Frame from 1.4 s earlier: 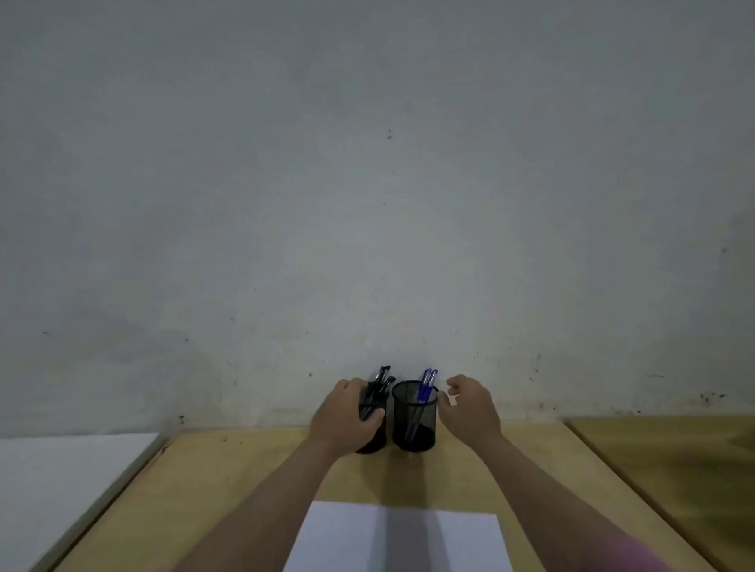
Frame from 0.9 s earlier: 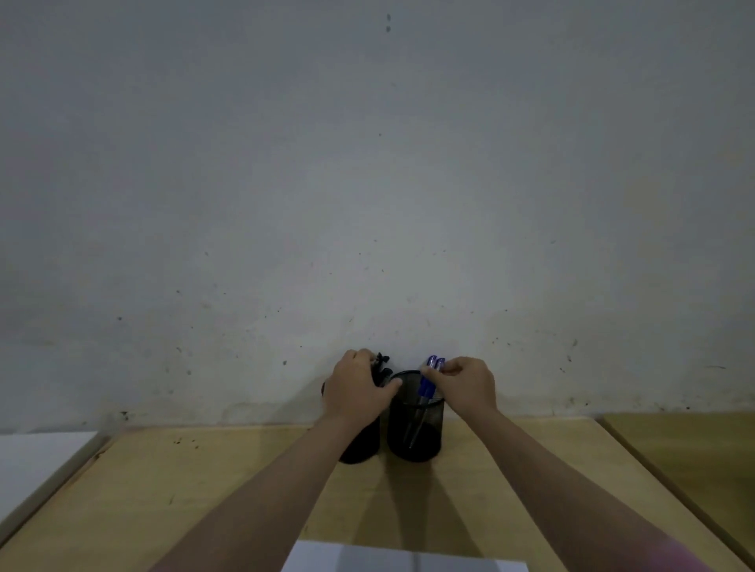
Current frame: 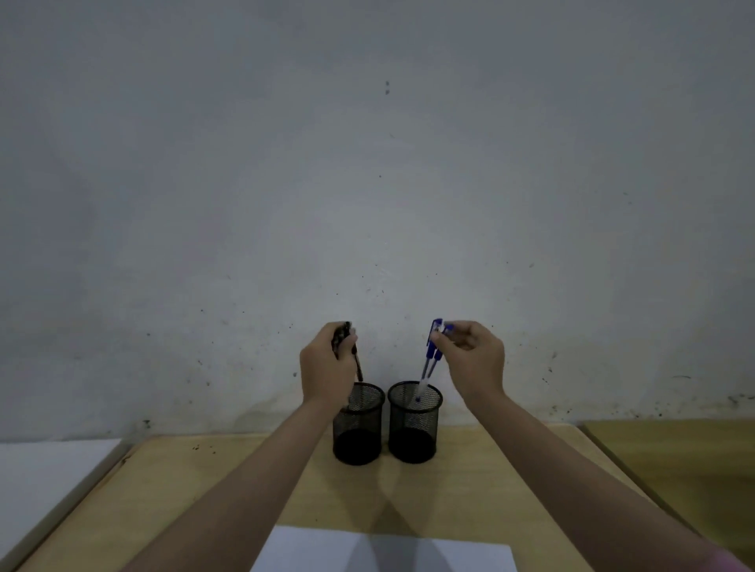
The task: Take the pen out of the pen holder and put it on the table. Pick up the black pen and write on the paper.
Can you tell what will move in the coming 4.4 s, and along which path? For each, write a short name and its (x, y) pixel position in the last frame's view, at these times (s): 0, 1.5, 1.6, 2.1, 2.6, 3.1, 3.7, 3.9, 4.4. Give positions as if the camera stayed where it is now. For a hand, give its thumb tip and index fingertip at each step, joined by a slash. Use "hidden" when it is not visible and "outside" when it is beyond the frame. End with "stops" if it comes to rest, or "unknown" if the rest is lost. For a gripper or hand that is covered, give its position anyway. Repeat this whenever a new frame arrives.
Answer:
pair of blue pens: (431, 359) (428, 491) stops
black pen: hidden (300, 524) (296, 524) (304, 513) (388, 519) (388, 561) (484, 498) (396, 517) (356, 523)
black pen cap: hidden (264, 515) (262, 515) (257, 550) (314, 555) (248, 533) (192, 514) (233, 519) (233, 534)
left hand: (351, 332)/(351, 330) outside/(270, 536) outside/(271, 550) outside/(252, 523) (330, 546)/(344, 514) (314, 549)/(339, 520) (184, 522)/(190, 512) (237, 519)/(236, 501) (243, 540)/(239, 505)
right hand: (432, 335)/(441, 331) (338, 507)/(341, 507) (325, 516)/(331, 518) (330, 480)/(326, 487) (342, 512)/(332, 522) (343, 537)/(329, 543) (433, 460)/(424, 466) (350, 500)/(345, 505) (333, 526)/(326, 524)

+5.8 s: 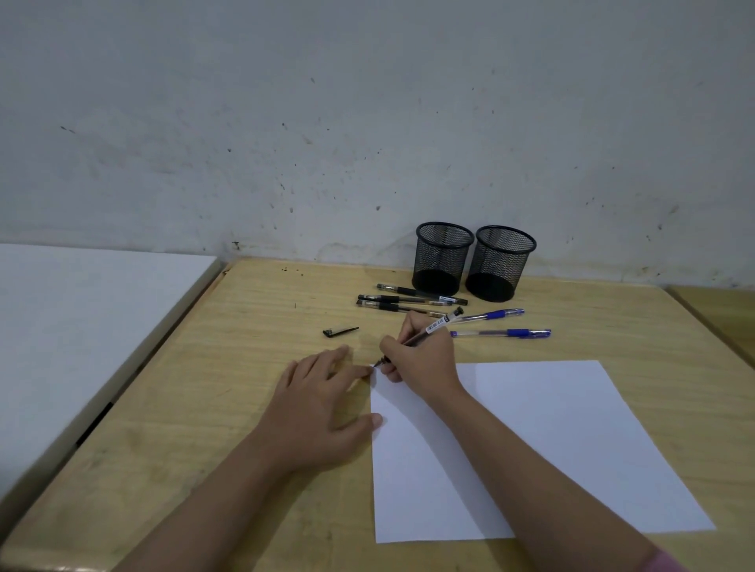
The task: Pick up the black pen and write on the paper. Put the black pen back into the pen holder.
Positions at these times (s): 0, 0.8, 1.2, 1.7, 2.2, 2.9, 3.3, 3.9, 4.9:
black pen: (419, 336) (421, 337) (423, 336) (437, 332) (450, 300) (474, 285) (493, 275) (472, 265) (452, 249)
black pen cap: (340, 331) (340, 331) (340, 331) (340, 331) (348, 330) (407, 305) (433, 297) (431, 253) (430, 269)
left hand: (377, 416)/(371, 363) (379, 413)/(373, 361) (380, 414)/(374, 364) (378, 412)/(372, 361) (339, 328)/(342, 326) (409, 315)/(418, 304) (432, 306)/(442, 293) (442, 255)/(447, 244) (436, 239)/(416, 223)
right hand: (388, 341)/(404, 345) (391, 341)/(409, 345) (394, 341)/(411, 347) (406, 334)/(419, 341) (415, 289)/(418, 301) (446, 277)/(440, 293) (479, 264)/(458, 292) (458, 268)/(459, 255) (476, 224)/(480, 207)

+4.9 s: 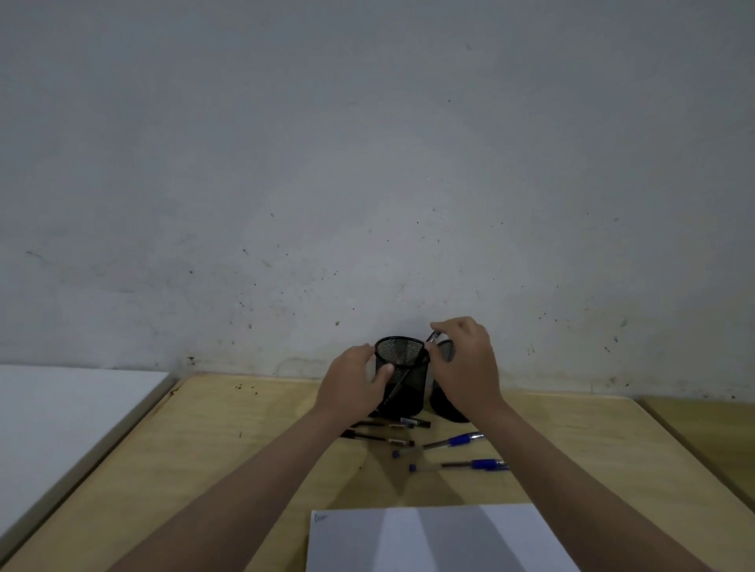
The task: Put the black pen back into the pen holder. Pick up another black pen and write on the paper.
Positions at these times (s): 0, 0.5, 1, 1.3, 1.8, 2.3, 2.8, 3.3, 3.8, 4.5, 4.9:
black pen: (377, 439) (358, 436) (345, 467) (380, 485) (590, 476) (484, 511) (416, 488) (391, 478) (389, 476) (394, 477) (398, 479)
black pen cap: (350, 434) (321, 432) (299, 467) (316, 511) (252, 463) (301, 495) (292, 500) stops
left hand: (390, 360)/(372, 342) (294, 485)/(288, 446) (301, 483)/(295, 435) (330, 506)/(339, 493) (246, 465)/(257, 458) (297, 484)/(306, 474) outside/(313, 523) outside/(315, 521) stops
right hand: (430, 345)/(433, 327) (377, 429)/(366, 420) (363, 461)/(356, 458) (385, 495)/(396, 449) (499, 436)/(505, 456) (433, 490)/(431, 510) (362, 482)/(377, 493) (359, 483)/(368, 492) (356, 486)/(370, 495) (361, 484)/(376, 496) (363, 480)/(375, 494)

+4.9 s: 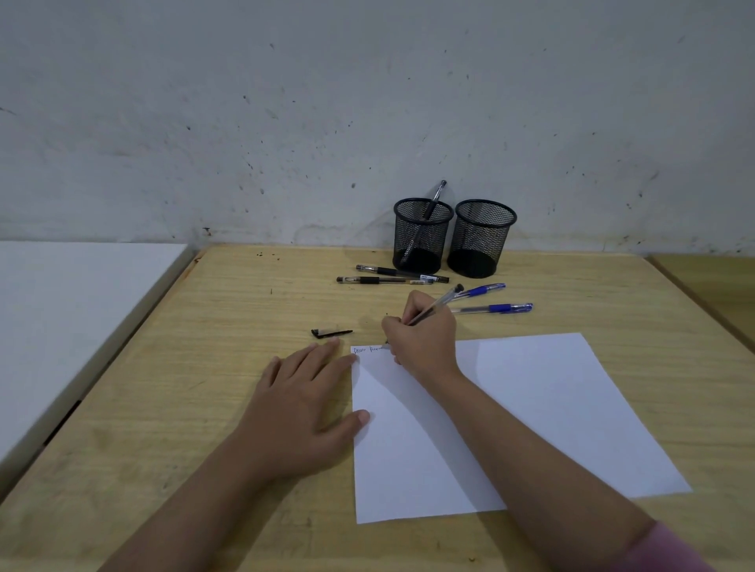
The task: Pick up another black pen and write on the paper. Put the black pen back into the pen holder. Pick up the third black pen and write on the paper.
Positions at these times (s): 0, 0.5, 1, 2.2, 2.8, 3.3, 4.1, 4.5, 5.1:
black pen: (426, 314) (428, 314) (437, 312) (466, 282) (443, 266) (478, 165) (427, 219) stops
black pen: (385, 281) (385, 281) (385, 281) (385, 281) (385, 281) (385, 281) (385, 281) (385, 281) (370, 289)
black pen cap: (332, 333) (332, 333) (332, 333) (381, 303) (389, 267) (513, 114) (445, 190) stops
black pen cap: (348, 280) (348, 280) (348, 280) (348, 280) (348, 280) (348, 280) (348, 280) (348, 280) (338, 297)
left hand: (364, 411)/(356, 348) (366, 410)/(357, 347) (332, 332)/(323, 301) (390, 307)/(398, 296) (397, 269)/(403, 259) (421, 217)/(398, 189) (391, 253)/(371, 234) (346, 312)/(328, 290) (339, 296)/(340, 286)
right hand: (392, 318)/(406, 325) (397, 320)/(413, 327) (394, 290)/(415, 312) (425, 236)/(440, 293) (429, 269)/(428, 249) (485, 137)/(529, 94) (450, 213)/(447, 210) (392, 278)/(376, 261) (370, 280)/(361, 276)

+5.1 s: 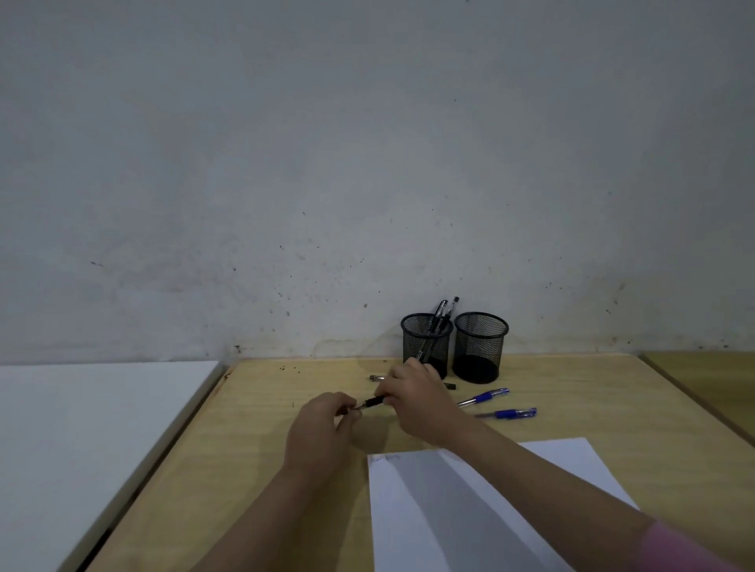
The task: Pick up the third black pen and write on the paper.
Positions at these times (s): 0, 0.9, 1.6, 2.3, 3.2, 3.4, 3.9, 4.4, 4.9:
black pen: (383, 399) (544, 345) (490, 419) (456, 427) (455, 427) (456, 426) (457, 426) (468, 424) (464, 424)
black pen cap: (355, 408) (285, 420) (358, 448) stops
left hand: (356, 409)/(356, 398) (276, 426)/(278, 422) (369, 459)/(360, 435) (387, 520)/(376, 465) stops
right hand: (383, 392)/(375, 388) (495, 336)/(494, 354) (441, 418)/(444, 423) (421, 434)/(435, 440) (424, 436)/(437, 440) (429, 438)/(442, 440) (429, 436)/(442, 441) (436, 434)/(452, 438) (433, 437)/(449, 439)

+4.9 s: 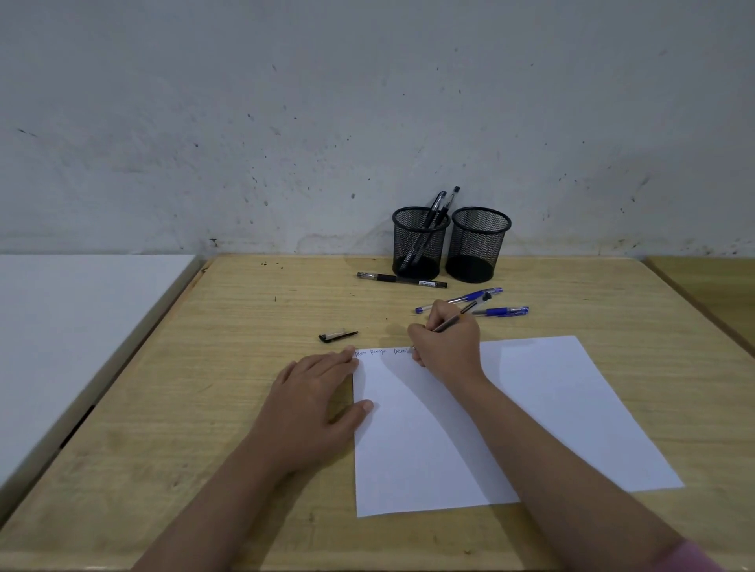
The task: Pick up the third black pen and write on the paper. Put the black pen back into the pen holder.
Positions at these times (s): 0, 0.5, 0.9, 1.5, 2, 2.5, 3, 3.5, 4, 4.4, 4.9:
black pen: (453, 320) (470, 319) (464, 311) (444, 289) (461, 279) (446, 292) (468, 161) (434, 220) stops
black pen cap: (337, 336) (337, 336) (345, 331) (374, 307) (389, 294) (400, 280) (489, 118) hidden hidden hidden hidden
left hand: (368, 403)/(362, 357) (366, 396)/(361, 358) (337, 327)/(336, 320) (381, 311)/(386, 300) (389, 299)/(400, 295) (406, 285)/(410, 260) (415, 221)/(390, 195) (420, 219)/(400, 217) (361, 302)/(333, 279) (361, 300)/(332, 275) (373, 311)/(372, 306)
right hand: (420, 332)/(436, 333) (429, 320)/(445, 326) (410, 307)/(430, 314) (415, 278)/(410, 293) (430, 263)/(414, 295) (424, 294)/(419, 272) (470, 147)/(491, 90) (455, 192)/(464, 174) (400, 268)/(396, 270) (394, 279)/(384, 275) (402, 307)/(381, 299)

